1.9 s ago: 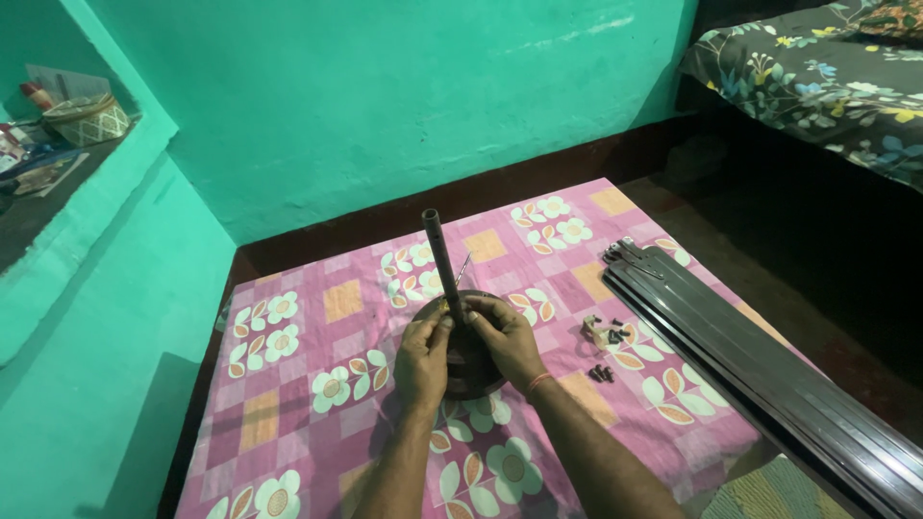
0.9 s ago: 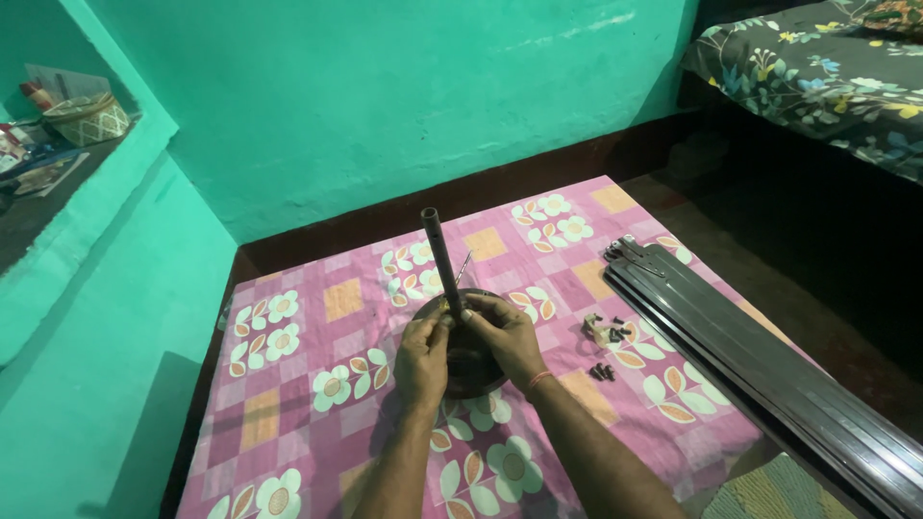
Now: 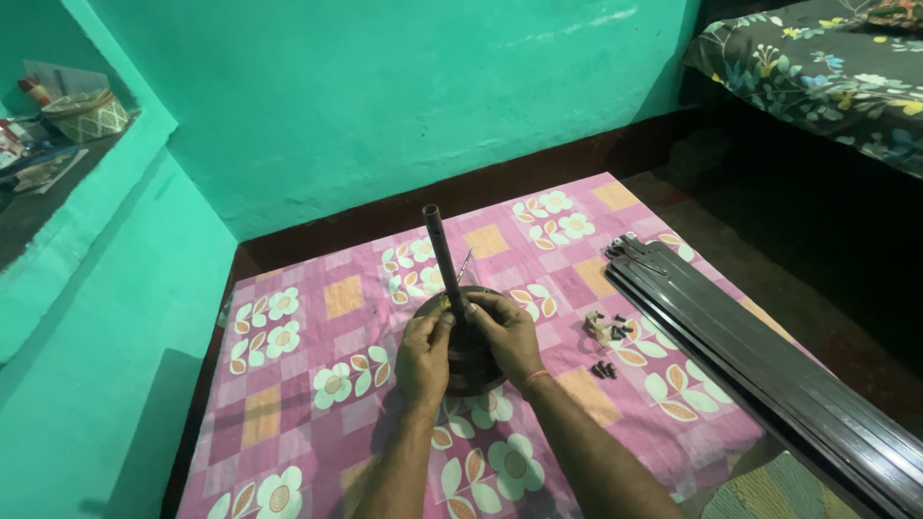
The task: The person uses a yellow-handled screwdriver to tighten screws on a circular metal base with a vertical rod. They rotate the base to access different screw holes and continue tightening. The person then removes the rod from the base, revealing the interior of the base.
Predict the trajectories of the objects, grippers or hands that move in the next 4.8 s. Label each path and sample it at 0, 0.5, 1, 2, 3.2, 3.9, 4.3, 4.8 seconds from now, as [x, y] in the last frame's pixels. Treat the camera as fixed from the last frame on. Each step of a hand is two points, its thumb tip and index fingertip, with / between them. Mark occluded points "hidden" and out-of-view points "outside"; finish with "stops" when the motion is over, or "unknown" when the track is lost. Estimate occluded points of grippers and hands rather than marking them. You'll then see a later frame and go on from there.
yellow-handled screwdriver: hidden hidden [444, 315] [400, 343] [552, 338] [376, 391] [358, 352] [395, 341]
left hand: [449, 318]/[447, 306] [449, 318]/[446, 308] [448, 317]/[448, 309] [403, 354]/[403, 341] [557, 368]/[557, 370] [386, 429]/[370, 425] [369, 376]/[358, 377] [399, 363]/[392, 368]
right hand: [469, 309]/[466, 298] [469, 314]/[468, 297] [482, 308]/[475, 293] [549, 355]/[552, 349] [572, 371]/[580, 359] [524, 329]/[524, 314] [512, 310]/[505, 299] [519, 314]/[512, 299]

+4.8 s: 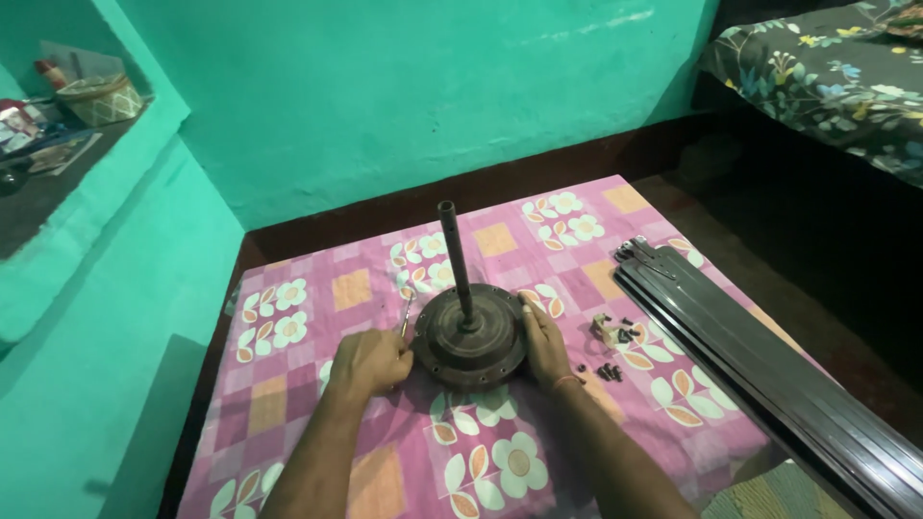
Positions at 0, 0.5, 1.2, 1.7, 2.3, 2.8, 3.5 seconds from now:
round metal motor cover with rod: [469, 327] [474, 327] [474, 325] [476, 328] [385, 319] [321, 367] [353, 371]
yellow-handled screwdriver: [402, 332] [401, 352] stops
left hand: [405, 354]/[398, 359] [455, 269]/[477, 286] [449, 268]/[471, 296] [450, 262]/[472, 291] [318, 249]/[360, 281] [239, 294]/[282, 324] [259, 302]/[307, 323]
right hand: [526, 309]/[519, 295] [526, 309]/[519, 294] [538, 303]/[520, 291] [543, 302]/[519, 297] [541, 303]/[515, 302] [533, 308]/[512, 302] [528, 309]/[511, 304]

